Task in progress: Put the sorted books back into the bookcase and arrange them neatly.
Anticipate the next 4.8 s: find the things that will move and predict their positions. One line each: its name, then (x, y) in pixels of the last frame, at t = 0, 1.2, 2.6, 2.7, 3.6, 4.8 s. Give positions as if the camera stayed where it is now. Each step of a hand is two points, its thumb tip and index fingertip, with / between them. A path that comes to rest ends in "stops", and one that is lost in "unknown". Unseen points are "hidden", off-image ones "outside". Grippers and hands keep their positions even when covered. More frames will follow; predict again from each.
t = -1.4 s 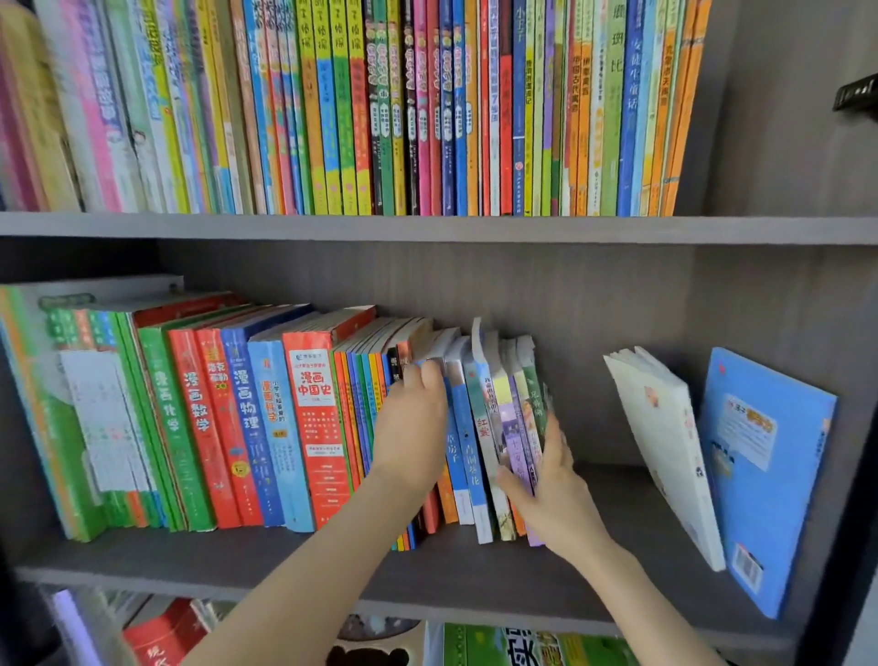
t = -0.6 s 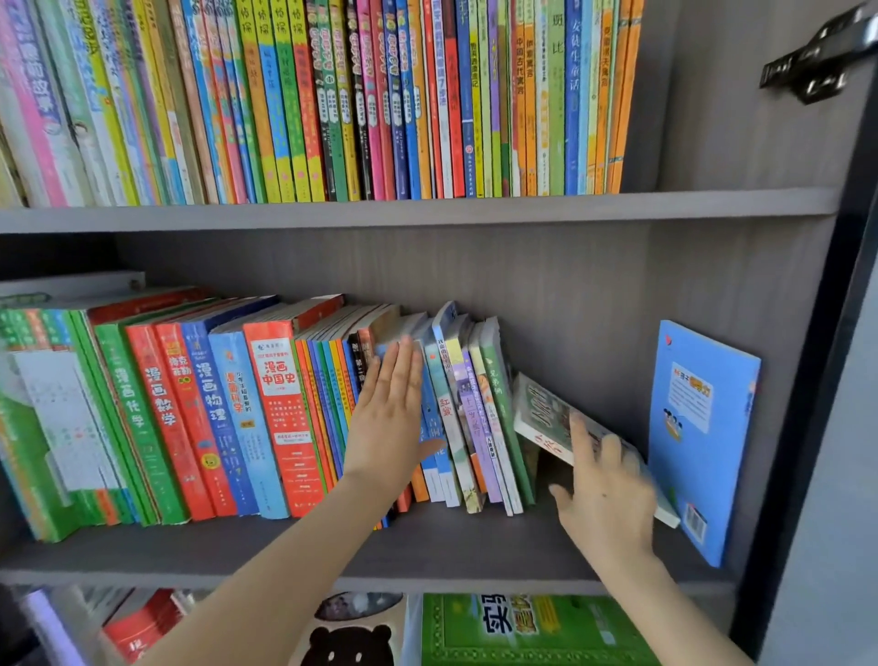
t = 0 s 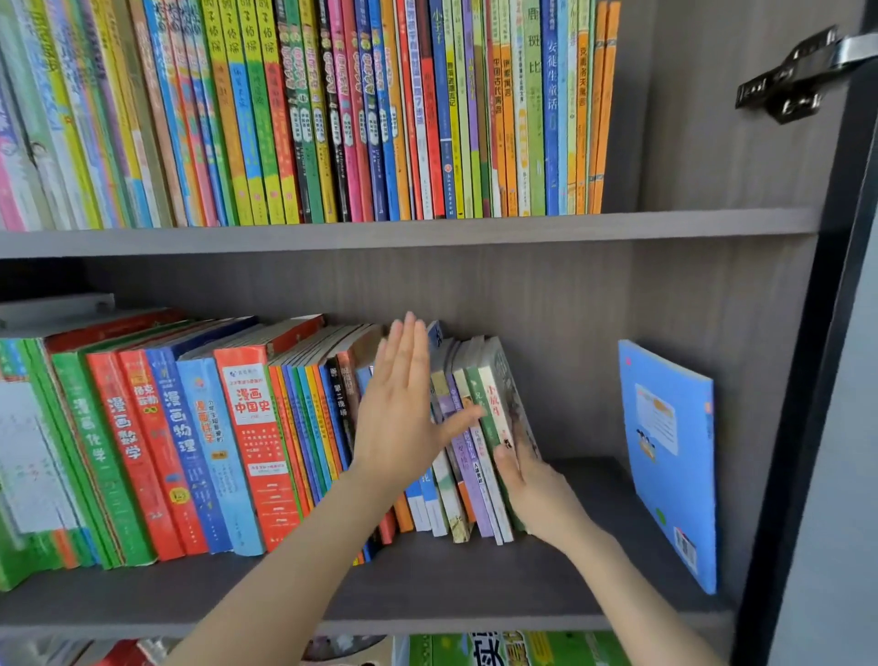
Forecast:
white paperback book: (509, 426) (490, 422) (536, 432) stops
light blue book with barcode: (669, 460) (518, 409) (514, 416) (513, 414) (521, 438) (329, 582)
blue cartoon-cover book: (436, 343) (436, 343) (467, 397) (468, 394) (498, 386) outside
left hand: (485, 400)/(418, 320) (434, 409)/(436, 384) (453, 378)/(429, 334) (453, 376)/(428, 333) (430, 360)/(430, 333) (309, 449)/(291, 440)
right hand: (491, 443)/(497, 419) (466, 507)/(529, 430) (468, 506)/(509, 423) (468, 502)/(509, 422) (510, 454)/(538, 420) (429, 511)/(483, 436)

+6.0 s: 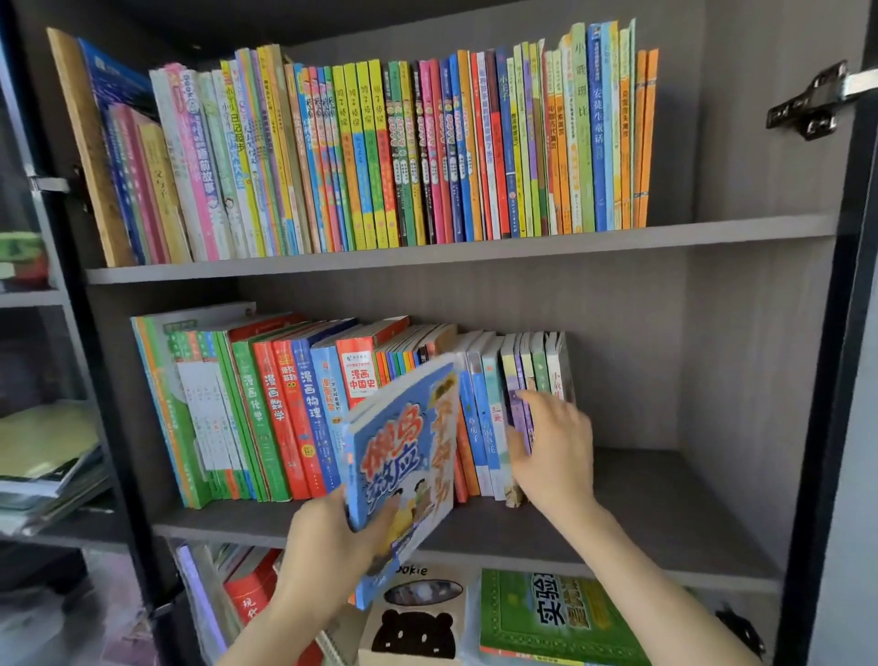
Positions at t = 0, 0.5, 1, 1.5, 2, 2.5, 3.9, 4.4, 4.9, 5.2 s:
light blue book with barcode: (395, 474) (403, 403) (384, 393) (408, 388) (434, 382) (434, 369) hidden (454, 386) (460, 439) (460, 439)
blue cartoon-cover book: (409, 470) (416, 403) (397, 387) (421, 385) (451, 377) (448, 365) hidden (460, 386) (466, 438) (466, 438)
left hand: (398, 496)/(350, 536) (421, 433)/(379, 478) (398, 414)/(360, 453) (424, 413)/(390, 455) (463, 419)/(438, 463) (445, 416)/(426, 443) unknown
right hand: (508, 430)/(512, 395) (487, 383)/(512, 342) (451, 370)/(474, 333) (446, 364)/(453, 359) (480, 357)/(475, 353) (499, 362)/(496, 358) (459, 359)/(455, 349) (469, 367)/(456, 337) (463, 369)/(451, 326) (583, 395)/(589, 399)

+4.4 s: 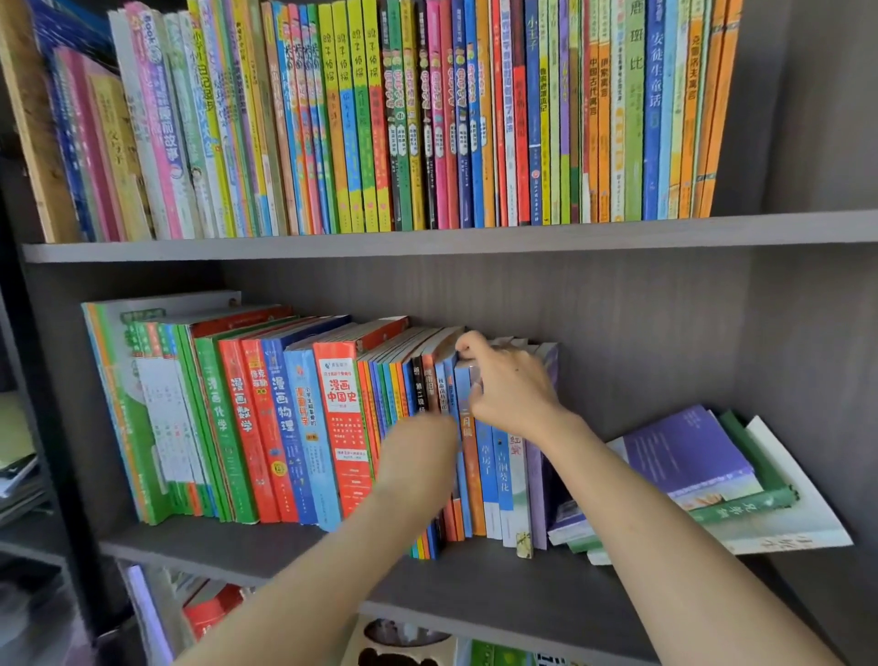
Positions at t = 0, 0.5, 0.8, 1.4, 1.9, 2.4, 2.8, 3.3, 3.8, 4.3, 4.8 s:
white paperback book: (782, 515) (782, 515) (782, 515) (711, 475) (578, 451) (577, 446) (580, 448) (578, 444) (581, 454) (581, 454) hidden
light blue book with barcode: (447, 412) (449, 483) (449, 483) (449, 483) (449, 483) (449, 483) (449, 483) (449, 483) (449, 483) (449, 483) hidden
blue cartoon-cover book: (456, 412) (457, 484) (457, 484) (457, 484) (457, 484) (457, 484) (457, 484) (457, 484) (457, 484) (457, 484) hidden
purple paperback books: (679, 464) (679, 464) (679, 464) (631, 461) (544, 448) (549, 450) (549, 450) (549, 450) (549, 450) (549, 450) hidden
dark green paperback book: (741, 500) (741, 500) (741, 500) (687, 463) (562, 449) (565, 448) (565, 448) (565, 448) (565, 448) (565, 448) hidden
left hand: (437, 441)/(440, 429) (456, 409)/(453, 350) (449, 412)/(445, 350) (457, 414)/(451, 345) (532, 433)/(507, 340) (523, 430)/(516, 353) (530, 422)/(514, 349) (544, 397)/(554, 348) (505, 381)/(507, 324) (256, 543)/(275, 519) outside
right hand: (471, 385)/(457, 347) (463, 386)/(453, 334) (615, 439)/(622, 445) (640, 467)/(674, 449) (518, 502)/(565, 419) (532, 506)/(566, 409) (550, 503)/(575, 419) (558, 479)/(572, 422) (560, 482)/(607, 424) outside outside

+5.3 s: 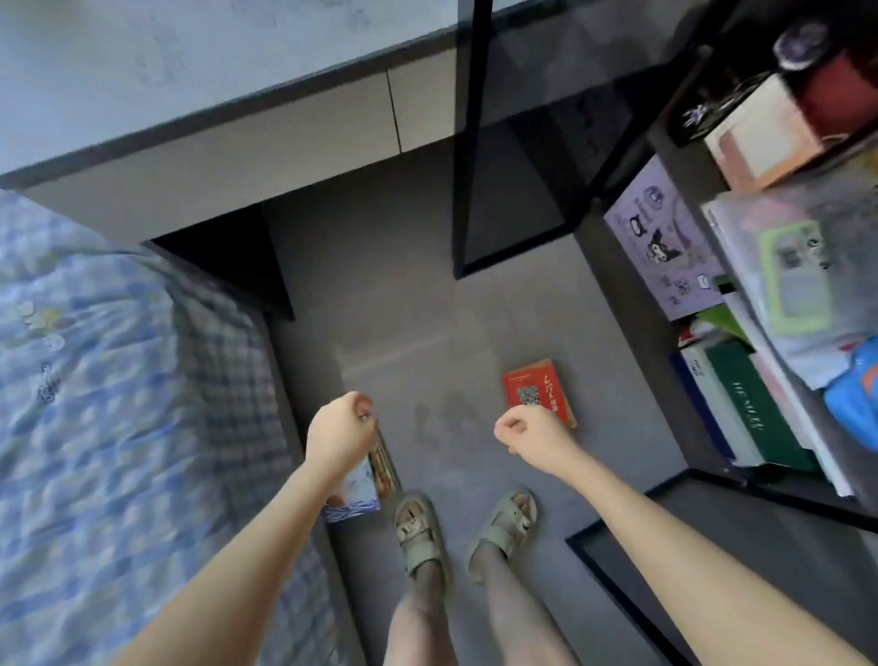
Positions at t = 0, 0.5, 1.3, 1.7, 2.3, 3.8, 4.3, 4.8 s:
blue book with phoenix cover: (353, 488) (341, 462) (355, 463) (368, 456) (403, 443) hidden hidden hidden
mint green book: hidden (332, 425) (341, 422) (348, 418) (390, 401) hidden hidden hidden
stack of pastel paperbacks: (384, 467) (384, 467) (363, 466) (369, 459) (400, 444) hidden hidden hidden
left hand: (366, 412)/(370, 407) (346, 469)/(339, 459) (348, 461)/(315, 463) (358, 450)/(358, 454) (393, 441)/(393, 444) unknown
right hand: (497, 433)/(495, 437) (373, 468)/(398, 458) (369, 461)/(374, 459) (382, 450)/(381, 453) (410, 436)/(411, 429) unknown

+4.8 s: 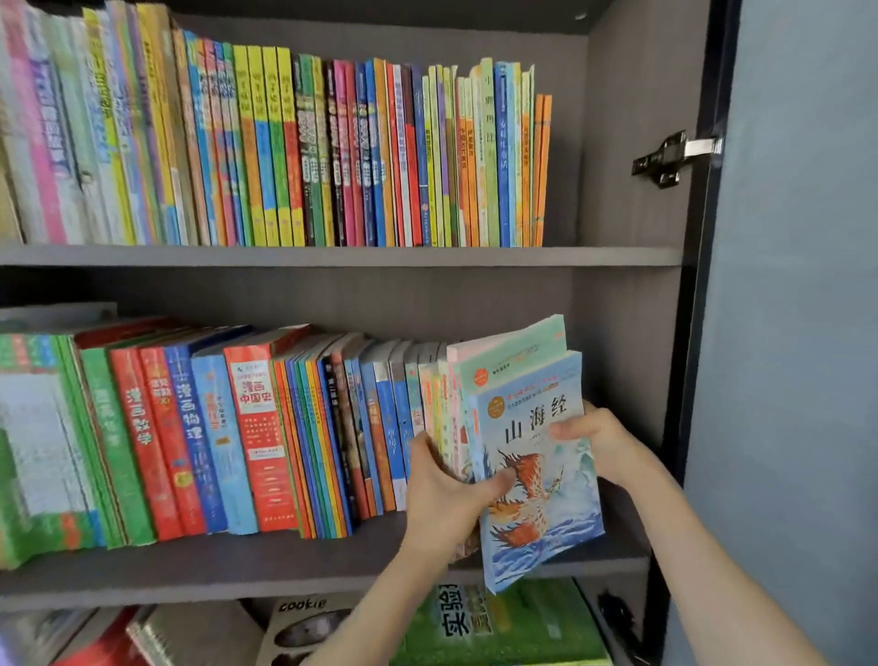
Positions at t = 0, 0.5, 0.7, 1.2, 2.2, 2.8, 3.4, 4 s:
blue book with phoenix cover: (535, 467) (532, 463) (536, 464) (541, 457) (536, 427) stops
mint green book: (514, 350) (510, 368) (517, 379) (528, 448) (525, 427) stops
stack of pastel paperbacks: (446, 405) (465, 414) (474, 446) (493, 453) (501, 422) stops
left hand: (523, 479)/(455, 436) (530, 463)/(463, 442) (514, 482)/(467, 444) (513, 515)/(465, 428) (497, 458)/(473, 472) (540, 325)/(521, 352) (521, 397)/(529, 339) (525, 374)/(525, 343)
right hand: (550, 447)/(519, 413) (526, 468)/(541, 435) (487, 531)/(537, 447) (525, 523)/(540, 441) (525, 465)/(529, 411) (550, 434)/(545, 428) (509, 490)/(521, 420) (530, 465)/(531, 428)

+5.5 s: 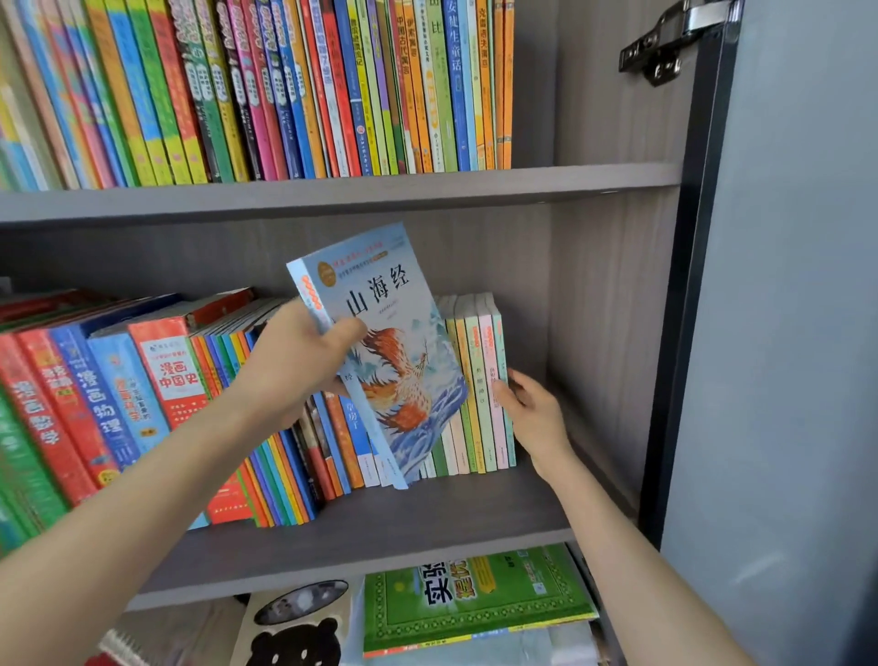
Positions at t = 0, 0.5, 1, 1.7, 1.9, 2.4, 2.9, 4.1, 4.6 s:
blue book with phoenix cover: (384, 354) (470, 356) (505, 347) (510, 401) (509, 404) (504, 394) (473, 448) hidden hidden
mint green book: (503, 384) (530, 363) (569, 386) (519, 381) (519, 397) (514, 390) (483, 454) hidden hidden
left hand: (362, 314)/(372, 302) (448, 324)/(459, 308) (497, 303)/(489, 298) (522, 365)/(494, 292) (521, 364)/(505, 288) (512, 349)/(497, 297) (225, 605)/(234, 602) outside outside
right hand: (493, 387)/(496, 372) (536, 393)/(538, 392) (583, 397)/(582, 398) (512, 398)/(508, 392) (503, 423)/(504, 388) (502, 408)/(505, 385) outside outside outside

